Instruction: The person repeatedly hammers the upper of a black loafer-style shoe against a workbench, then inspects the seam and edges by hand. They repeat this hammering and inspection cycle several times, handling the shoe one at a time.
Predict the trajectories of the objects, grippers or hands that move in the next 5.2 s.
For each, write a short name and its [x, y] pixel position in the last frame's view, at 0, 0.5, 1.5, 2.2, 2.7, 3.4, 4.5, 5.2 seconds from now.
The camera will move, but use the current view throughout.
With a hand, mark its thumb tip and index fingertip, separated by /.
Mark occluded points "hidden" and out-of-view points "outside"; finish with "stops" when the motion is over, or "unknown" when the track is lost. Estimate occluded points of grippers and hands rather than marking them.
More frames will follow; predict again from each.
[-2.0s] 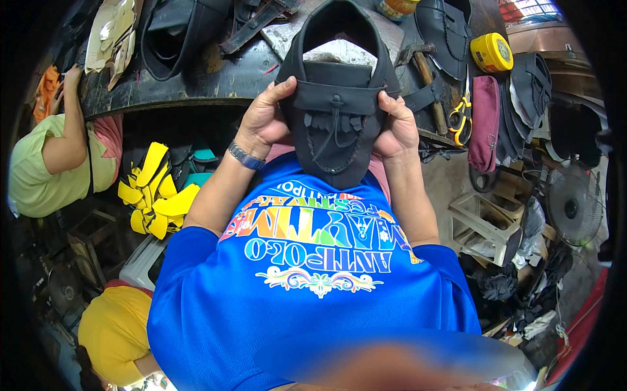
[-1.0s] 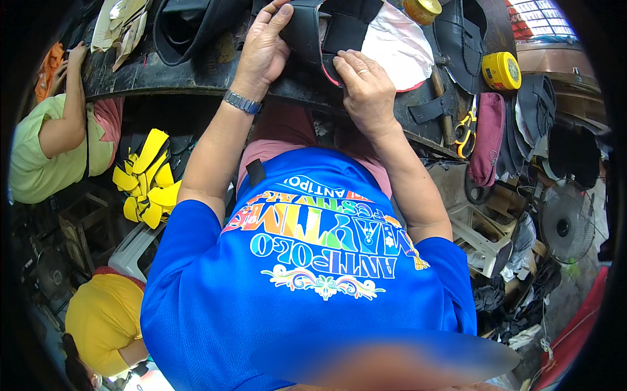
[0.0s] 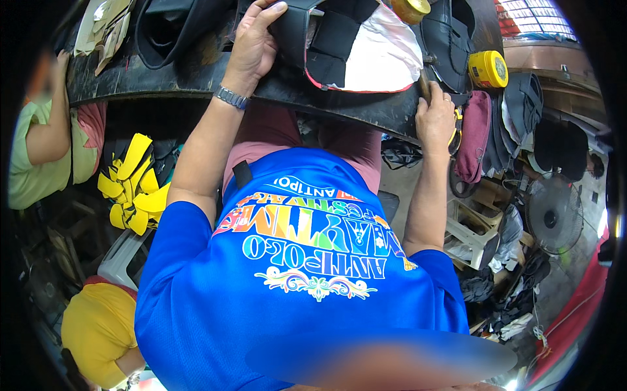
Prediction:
black loafer upper: [338, 44] [342, 46] [342, 37] [348, 38] [352, 32] [333, 56] [332, 65] [333, 66]
wooden-handled hammer: [426, 86] [467, 59] [365, 64] [380, 77] [386, 59] [441, 63] [403, 79] [384, 53]
left hand: [275, 7]/outside outside outside outside outside outside outside outside
right hand: [425, 98]/[436, 83] [451, 78]/[465, 52] [367, 76]/[371, 55] [379, 98]/[388, 74] [367, 79]/[369, 51] [439, 92]/[441, 65] [395, 106]/[400, 80] [385, 72]/[386, 49]

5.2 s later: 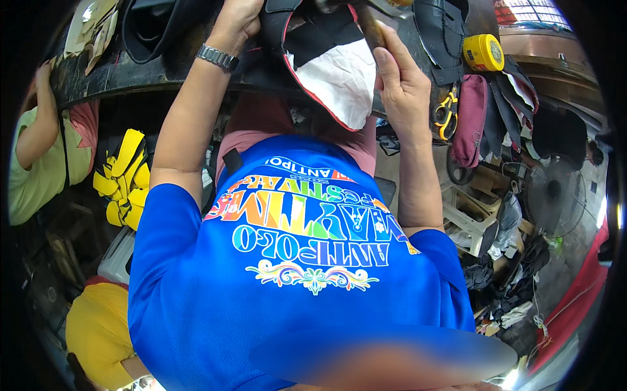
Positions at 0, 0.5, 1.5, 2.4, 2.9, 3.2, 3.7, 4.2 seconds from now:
black loafer upper: [323, 51] [327, 50] [367, 71] [350, 84] [356, 89] [344, 94] [342, 94] [340, 92]
wooden-handled hammer: [373, 33] [392, 70] [419, 92] stops
left hand: outside outside [336, 42]/[345, 33] [311, 56]/[325, 56] [341, 59]/[351, 27] [346, 79]/[345, 71] [349, 68]/[340, 64] [335, 74]/[335, 66]
right hand: [375, 54]/[376, 32] [395, 88]/[401, 71] [413, 76]/[401, 57] [391, 88]/[387, 64] [373, 92]/[371, 63] [371, 94]/[366, 69] stops

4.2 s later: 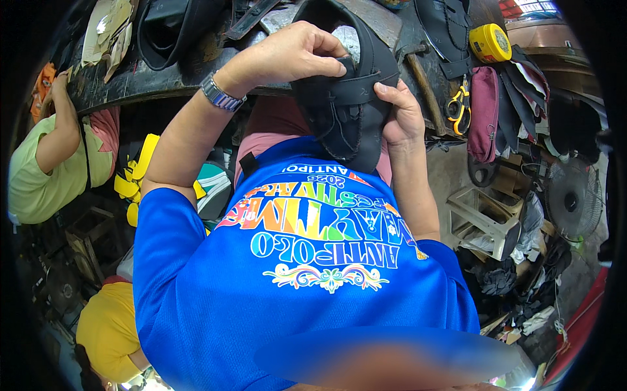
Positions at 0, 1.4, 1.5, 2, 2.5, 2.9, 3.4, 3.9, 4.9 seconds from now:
black loafer upper: [348, 90] [351, 88] [365, 84] [345, 30] [335, 37] [328, 41] [322, 40] [325, 37] [388, 65]
wooden-handled hammer: [423, 85] [423, 85] [423, 85] [423, 85] [423, 85] [433, 79] [342, 62] [343, 56] hidden
left hand: [341, 72]/[341, 65] [353, 69]/[349, 67] [359, 68]/[357, 62] [301, 53]/[309, 28] [299, 52]/[294, 34] [277, 55]/[281, 45] [278, 57]/[280, 50] [277, 57]/[278, 47] [397, 37]/[407, 18]
right hand: [377, 86]/[369, 64] [378, 84]/[371, 60] [393, 83]/[389, 55] [341, 69]/[336, 59] [410, 83]/[416, 61] [434, 96]/[445, 76] [350, 82]/[343, 52] [351, 81]/[348, 53] [437, 69]/[410, 48]

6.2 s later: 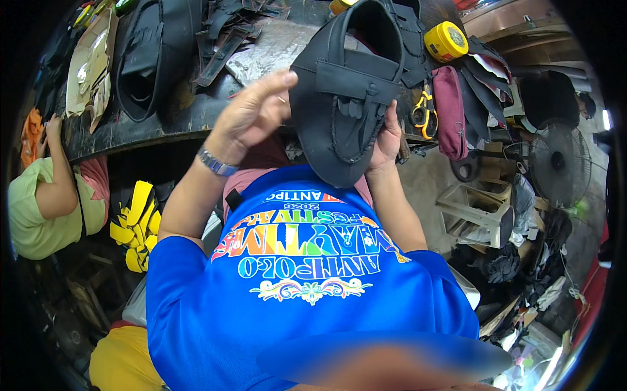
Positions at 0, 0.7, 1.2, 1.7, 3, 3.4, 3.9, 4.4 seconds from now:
black loafer upper: [349, 96] [323, 103] [412, 99] [484, 90] [490, 87] stops
black loafer upper: [409, 37] [409, 37] [409, 37] [409, 37] [317, 19] [305, 84] [320, 87] [320, 98]
black tasseled strap: [415, 77] [415, 77] [415, 77] [415, 77] [415, 77] [409, 70] [363, 88] [317, 112]
left hand: [292, 70]/[300, 62] [293, 84]/[308, 74] [318, 107]/[334, 88] outside [278, 30]/[287, 15] [258, 70]/[282, 66] [284, 76]/[303, 73] [287, 80]/[304, 84]
right hand: [394, 100]/[366, 81] [388, 100]/[410, 77] [438, 96]/[442, 84] [499, 72]/[505, 62] [323, 35]/[340, 22] [415, 66]/[408, 53] [378, 78]/[380, 74] [323, 111]/[324, 106]

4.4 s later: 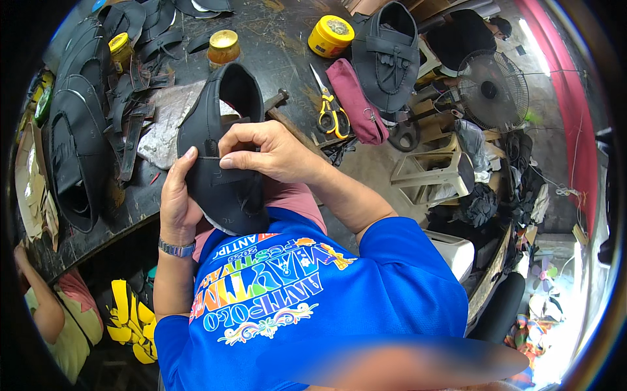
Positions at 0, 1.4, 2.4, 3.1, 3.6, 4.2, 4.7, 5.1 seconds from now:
black loafer upper: [223, 152] [230, 158] [225, 160] [224, 161] stops
black tasseled strap: [221, 168] [235, 158] [229, 162] [229, 163] [229, 158] [223, 158] [225, 159] [231, 160]
left hand: [189, 148]/[206, 144] [197, 147]/[218, 135] [214, 160]/[221, 145] [212, 161]/[217, 147] [209, 158]/[215, 146] [205, 151]/[216, 142] [203, 153]/[215, 144] [216, 166]/[216, 152]
right hand: [225, 167]/[225, 160] [240, 151]/[241, 145] [232, 152]/[235, 147] [231, 153]/[230, 147] [231, 167]/[218, 141] [235, 168]/[224, 160] [239, 176]/[221, 168] [236, 180]/[222, 173]

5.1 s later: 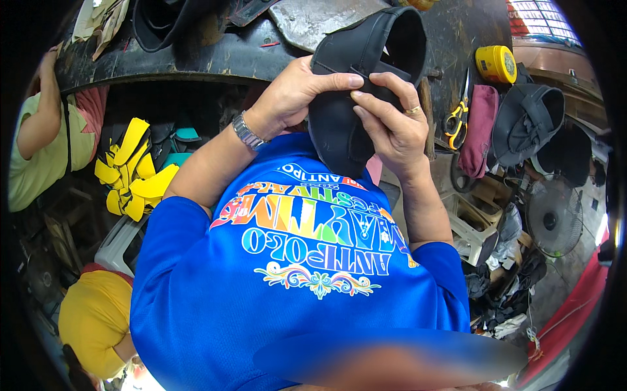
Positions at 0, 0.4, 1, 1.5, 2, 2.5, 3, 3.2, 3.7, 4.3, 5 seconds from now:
black loafer upper: [361, 88] [359, 91] [357, 89] [351, 87] [341, 85] [346, 83] [347, 71] [342, 71] [346, 72] [361, 83] [359, 83]
black tasseled strap: [377, 90] [381, 81] [373, 86] [371, 94] [356, 89] [356, 83] [328, 60] [328, 61] [343, 77] [365, 103] [362, 102]
left hand: [356, 82]/[359, 69] [353, 85]/[359, 70] [344, 78]/[350, 67] [329, 74]/[335, 64] [312, 69]/[317, 57] [363, 83]/[364, 69] [389, 83]/[379, 73] [389, 90]/[383, 75] [394, 75]/[374, 72] [378, 82]/[369, 80] [374, 82]/[361, 84]
right hand: [360, 109]/[359, 94] [363, 94]/[366, 79] [373, 102]/[377, 65] [408, 98]/[415, 93] [389, 88]/[397, 87] [377, 84]/[383, 83] [386, 86]/[389, 78] [389, 87]/[392, 79] [390, 90]/[394, 80] [388, 101]/[410, 80] [384, 100]/[402, 79]

